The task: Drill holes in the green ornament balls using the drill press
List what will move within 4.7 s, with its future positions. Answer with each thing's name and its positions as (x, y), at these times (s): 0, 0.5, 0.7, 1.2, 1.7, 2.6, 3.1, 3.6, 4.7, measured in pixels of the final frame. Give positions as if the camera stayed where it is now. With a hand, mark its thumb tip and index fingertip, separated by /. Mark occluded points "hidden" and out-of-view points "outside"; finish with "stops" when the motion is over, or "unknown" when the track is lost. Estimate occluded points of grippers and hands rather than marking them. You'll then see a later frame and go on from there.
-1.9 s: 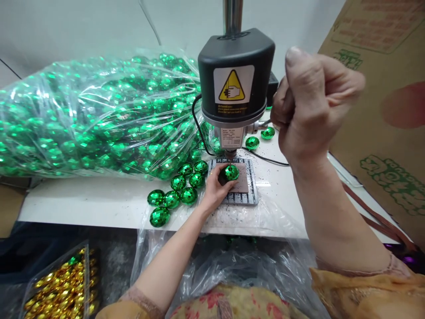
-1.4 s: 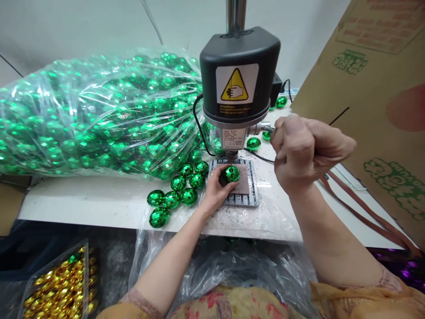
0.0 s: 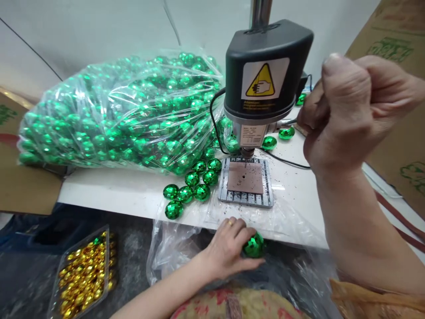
drill press feed lever: (302, 120) (300, 121) (306, 118) (308, 115) (314, 109) (311, 110) (301, 128) (296, 133) (305, 118)
green ornament ball: (202, 192) (203, 193) (215, 195) (237, 171) (245, 169) (247, 171) (247, 171) (247, 170) (252, 248)
left hand: (267, 264)/(256, 233) (204, 198)/(208, 187) (219, 201)/(216, 184) (238, 175)/(232, 162) (245, 173)/(239, 160) (251, 176)/(245, 163) (251, 177)/(244, 162) (251, 176)/(244, 163) (264, 275)/(255, 237)
right hand: (327, 62)/(325, 115) (334, 56)/(326, 116) (334, 57)/(326, 116) (337, 52)/(327, 118) (332, 46)/(327, 115) (335, 51)/(322, 113) (317, 115)/(314, 155) (305, 135)/(311, 164) (331, 63)/(329, 117)

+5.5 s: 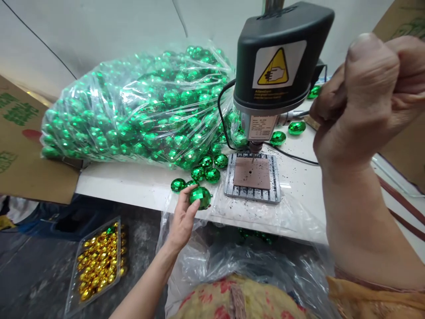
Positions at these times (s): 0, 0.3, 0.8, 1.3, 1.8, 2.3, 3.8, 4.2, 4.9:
drill press feed lever: (317, 108) (321, 103) (331, 98) (329, 97) (321, 109) (312, 117) (322, 103) (318, 107) (319, 109)
green ornament ball: (200, 198) (235, 177) (248, 164) (256, 165) (256, 164) (255, 164) (264, 240) hidden hidden
green ornament ball: (198, 174) (198, 174) (198, 174) (198, 174) (198, 174) (198, 174) (198, 174) (198, 174) (203, 187)
left hand: (197, 198)/(196, 185) (233, 179)/(230, 165) (246, 168)/(240, 156) (258, 172)/(251, 156) (259, 172)/(251, 158) (258, 172)/(251, 158) (274, 258)/(264, 230) (215, 216)/(217, 208) (208, 191)/(201, 176)
right hand: (361, 40)/(346, 103) (358, 43)/(342, 106) (355, 37)/(344, 106) (354, 36)/(349, 105) (347, 82)/(331, 137) (330, 111)/(327, 149) (348, 43)/(347, 104) (357, 37)/(341, 112) (354, 43)/(339, 109)

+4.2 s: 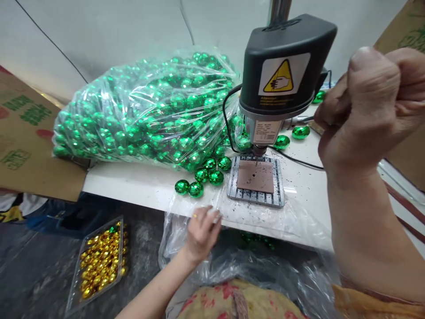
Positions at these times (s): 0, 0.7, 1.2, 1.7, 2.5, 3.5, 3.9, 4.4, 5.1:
drill press feed lever: (323, 113) (323, 115) (323, 112) (328, 110) (338, 106) (326, 116) (318, 120) (314, 127) (309, 132)
green ornament ball: (202, 175) (206, 188) (207, 185) (239, 173) (250, 165) (255, 169) stops
left hand: (218, 218)/(220, 210) (211, 193)/(205, 178) (204, 184)/(201, 172) (242, 168)/(235, 164) (258, 173)/(248, 157) (262, 176)/(254, 161) stops
right hand: (360, 49)/(346, 118) (357, 55)/(343, 116) (357, 59)/(346, 117) (358, 61)/(345, 119) (359, 48)/(347, 117) (348, 96)/(329, 146) (340, 110)/(329, 152) (324, 134)/(335, 164) (306, 147)/(327, 171)

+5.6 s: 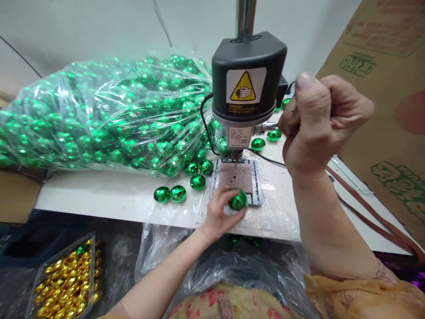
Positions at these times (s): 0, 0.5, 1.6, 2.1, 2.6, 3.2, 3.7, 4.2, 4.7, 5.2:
drill press feed lever: (283, 121) (282, 124) (281, 125) (285, 122) (289, 119) (284, 125) (278, 130) (277, 134) (276, 137) (285, 120)
green ornament ball: (162, 194) (162, 194) (163, 189) (224, 174) (232, 171) (235, 172) (236, 172) (236, 172) (236, 173) (231, 176)
left hand: (245, 207)/(240, 192) (182, 211)/(184, 201) (166, 190)/(153, 184) (225, 175)/(218, 167) (237, 176)/(228, 164) (243, 178)/(234, 164) (243, 177)/(234, 164) (243, 177)/(235, 165) (242, 178)/(234, 165) (239, 182)/(229, 171)
right hand: (301, 77)/(305, 123) (304, 79)/(299, 128) (302, 85)/(299, 130) (306, 82)/(297, 129) (303, 81)/(302, 130) (300, 102)/(296, 146) (295, 122)/(296, 157) (286, 139)/(298, 166) (275, 149)/(293, 171) (302, 80)/(307, 127)

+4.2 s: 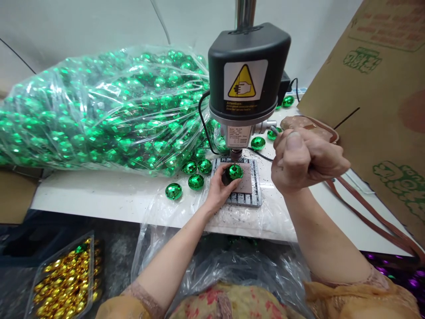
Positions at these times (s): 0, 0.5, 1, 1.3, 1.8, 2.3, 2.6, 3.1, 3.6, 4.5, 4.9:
drill press feed lever: (278, 133) (278, 137) (287, 119) (286, 123) (286, 123) (288, 122) (291, 118) (292, 118) (291, 118) (280, 132) (279, 134)
green ornament ball: (235, 172) (235, 172) (231, 177) (243, 251) hidden hidden hidden hidden hidden hidden hidden
green ornament ball: (174, 191) (174, 191) (174, 191) (174, 191) (175, 192) (220, 178) (226, 169) (232, 169) (235, 171) stops
left hand: (243, 178)/(234, 164) (241, 178)/(233, 165) (238, 182)/(228, 171) (252, 274)/(251, 251) (179, 189)/(175, 182) (219, 176)/(213, 169) (227, 171)/(218, 163) (237, 178)/(229, 162) (242, 178)/(232, 165) stops
right hand: (288, 138)/(300, 168) (276, 149)/(295, 173) (306, 74)/(311, 126) (310, 76)/(311, 126) (311, 73)/(303, 128) (310, 72)/(307, 128) (309, 72)/(304, 128) (312, 68)/(307, 127) (313, 73)/(306, 130) (294, 128)/(294, 161) (283, 139)/(298, 167)

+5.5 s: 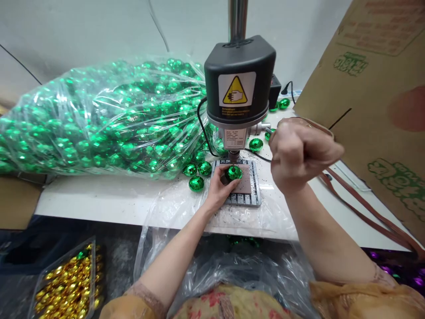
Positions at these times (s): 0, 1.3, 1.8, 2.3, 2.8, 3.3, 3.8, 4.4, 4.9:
drill press feed lever: (274, 131) (278, 126) (281, 123) (280, 124) (276, 130) (272, 135) (271, 139) (277, 123) (276, 125)
green ornament ball: (197, 183) (213, 179) (228, 170) (234, 173) (235, 172) (235, 174) (235, 174) (239, 209) hidden
left hand: (241, 178)/(232, 167) (214, 180)/(210, 169) (232, 176)/(225, 163) (238, 180)/(232, 165) (240, 181)/(233, 166) (240, 181)/(233, 166) (240, 181)/(232, 166) (248, 217)/(239, 199) (212, 189)/(216, 180)
right hand: (280, 129)/(285, 162) (293, 91)/(292, 135) (293, 88)/(294, 135) (291, 83)/(291, 135) (287, 117)/(290, 154) (281, 133)/(290, 162) (273, 146)/(289, 169) (290, 77)/(300, 122) (292, 81)/(295, 126)

